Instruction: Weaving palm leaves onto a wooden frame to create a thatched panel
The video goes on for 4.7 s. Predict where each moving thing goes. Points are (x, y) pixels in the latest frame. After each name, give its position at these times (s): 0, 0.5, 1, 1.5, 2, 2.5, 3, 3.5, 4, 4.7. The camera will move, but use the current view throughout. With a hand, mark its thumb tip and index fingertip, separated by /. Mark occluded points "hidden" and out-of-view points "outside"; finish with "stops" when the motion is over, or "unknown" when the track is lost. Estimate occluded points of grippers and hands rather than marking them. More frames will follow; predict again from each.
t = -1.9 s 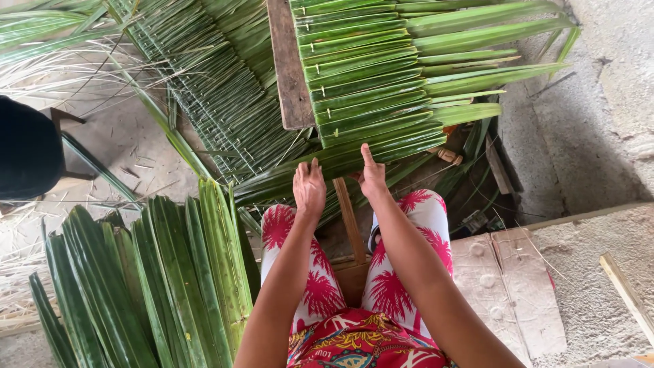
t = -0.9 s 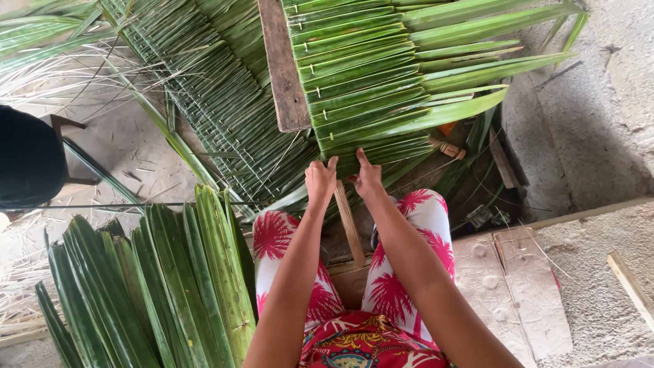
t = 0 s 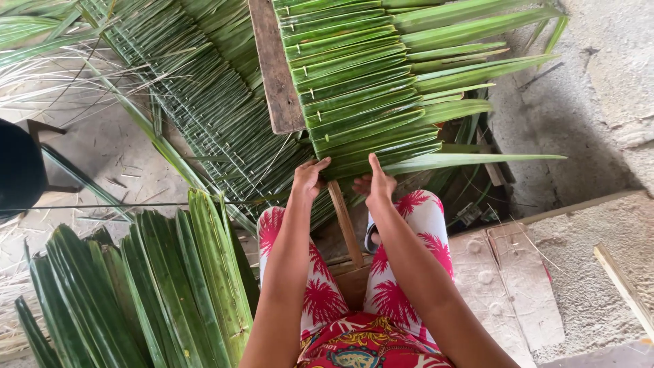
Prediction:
long green palm leaf: (383, 163) (405, 152) (406, 151) (404, 151) (401, 152) (400, 162) (401, 163) (402, 157) (401, 154) (400, 152)
left hand: (332, 157)/(325, 159) (336, 157)/(330, 159) (336, 159)/(330, 161) (335, 159)/(328, 160) (329, 155)/(320, 153) (314, 160)/(315, 155) (320, 185)/(332, 187) (318, 183)/(335, 187) (319, 181)/(334, 185) (312, 180)/(325, 183)
right hand: (373, 153)/(371, 173) (390, 140)/(376, 153) (380, 142)/(384, 156) (381, 146)/(385, 158) (378, 145)/(384, 157) (379, 153)/(389, 170) (380, 152)/(384, 163) (378, 147)/(389, 164) (379, 144)/(390, 160) (376, 141)/(390, 159)

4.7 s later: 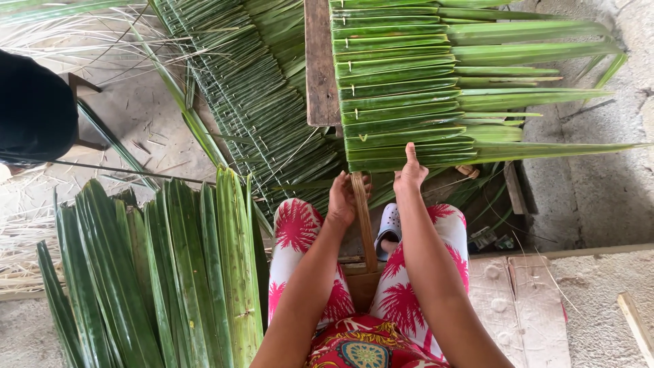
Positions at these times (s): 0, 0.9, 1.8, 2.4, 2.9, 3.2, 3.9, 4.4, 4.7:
left hand: (340, 169)/(352, 174) (347, 149)/(345, 154) (361, 147)/(356, 154) (350, 141)/(345, 151) (346, 138)/(366, 127) (352, 119)/(357, 106) (354, 145)/(357, 141) stops
right hand: (409, 140)/(419, 161) (409, 140)/(413, 155) (379, 148)/(376, 157) (371, 145)/(375, 155) (367, 149)/(369, 161) stops

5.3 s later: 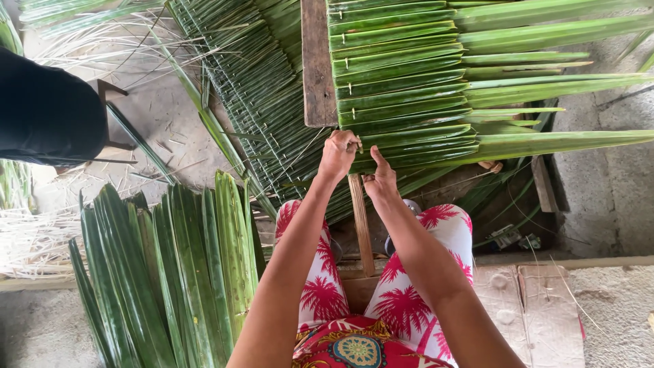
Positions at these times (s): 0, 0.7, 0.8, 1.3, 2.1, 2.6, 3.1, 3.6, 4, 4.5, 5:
thatched palm panel on a wooden stick: (407, 82) (409, 81) (408, 80) (404, 80) (405, 75) (405, 71) (402, 68) stops
left hand: (355, 146)/(360, 142) (359, 144)/(359, 144) (357, 145)/(358, 145) (340, 159)/(345, 154) (357, 151)/(358, 153) (354, 167)/(356, 160) (364, 166)/(348, 175) (361, 154)/(354, 160) (362, 151)/(356, 156) (359, 149)/(358, 154) (354, 148)/(356, 155)
right hand: (373, 148)/(377, 159) (374, 151)/(376, 162) (374, 150)/(376, 161) (366, 142)/(372, 152) (374, 138)/(378, 148) (373, 133)/(379, 144) (370, 129)/(379, 143) (374, 131)/(378, 145) stops

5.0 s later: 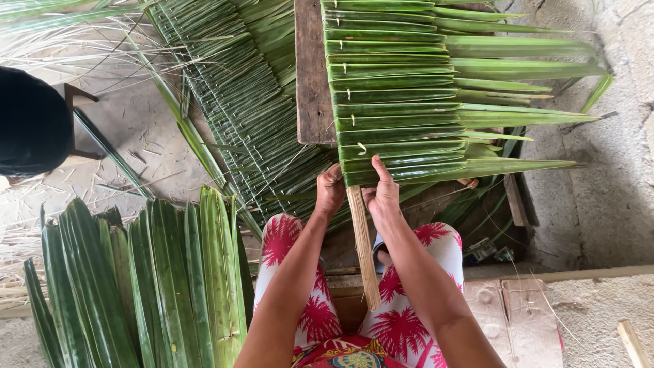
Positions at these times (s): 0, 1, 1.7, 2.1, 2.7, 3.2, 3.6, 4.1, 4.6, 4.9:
left hand: (351, 170)/(354, 177) (354, 176)/(354, 174) (354, 173)/(355, 173) (348, 176)/(353, 168) (348, 176)/(354, 168) (349, 172)/(358, 172) (351, 174)/(347, 164) (362, 168)/(359, 169) (366, 165)/(364, 168) (352, 158)/(353, 159)

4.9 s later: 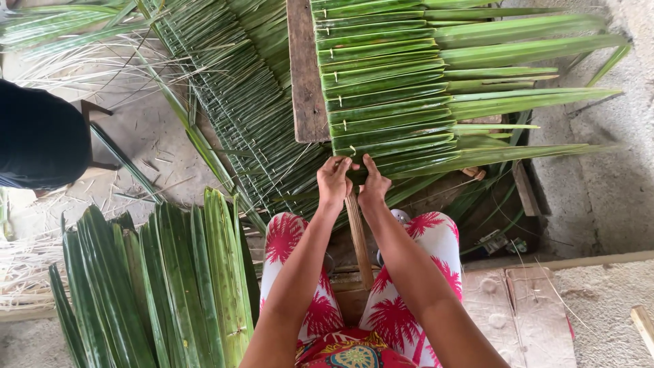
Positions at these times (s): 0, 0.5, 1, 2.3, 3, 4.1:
thatched palm panel on a wooden stick: (392, 90) (389, 91) (389, 86) (394, 94) (402, 104) (408, 98)
long green palm leaf: (417, 164) (416, 163) (413, 158) (420, 163) (427, 171) (432, 172)
left hand: (347, 159)/(349, 160) (346, 154)/(353, 161) (340, 163)/(351, 169) (336, 219)/(328, 211) (367, 239)/(366, 239) (364, 226)/(366, 228)
right hand: (366, 155)/(368, 164) (364, 152)/(367, 166) (361, 155)/(363, 168) (389, 151)/(381, 160) (396, 160)/(399, 167) (441, 323)/(477, 306)

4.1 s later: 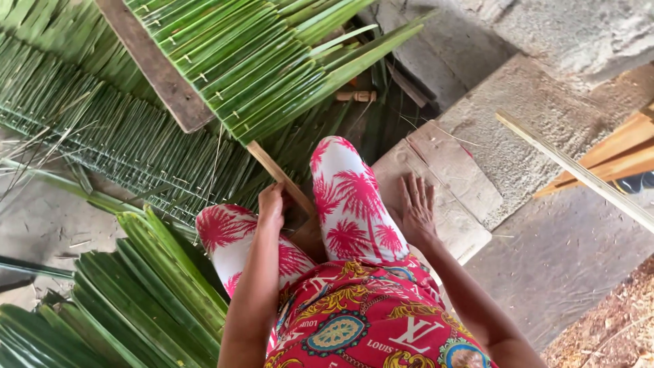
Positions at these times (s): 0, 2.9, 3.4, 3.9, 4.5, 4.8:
thatched palm panel on a wooden stick: (240, 49) hidden hidden outside outside (83, 150)
long green palm leaf: (305, 100) hidden hidden (306, 53) (198, 91) (262, 204)
thin palm stitching strip: hidden hidden (382, 129) (381, 98) outside (363, 4)
right hand: (385, 210)/(400, 177) (389, 142)/(394, 135) (376, 148)/(377, 155) (360, 125)/(362, 126) (450, 21)/(451, 39) (377, 73)/(366, 66)

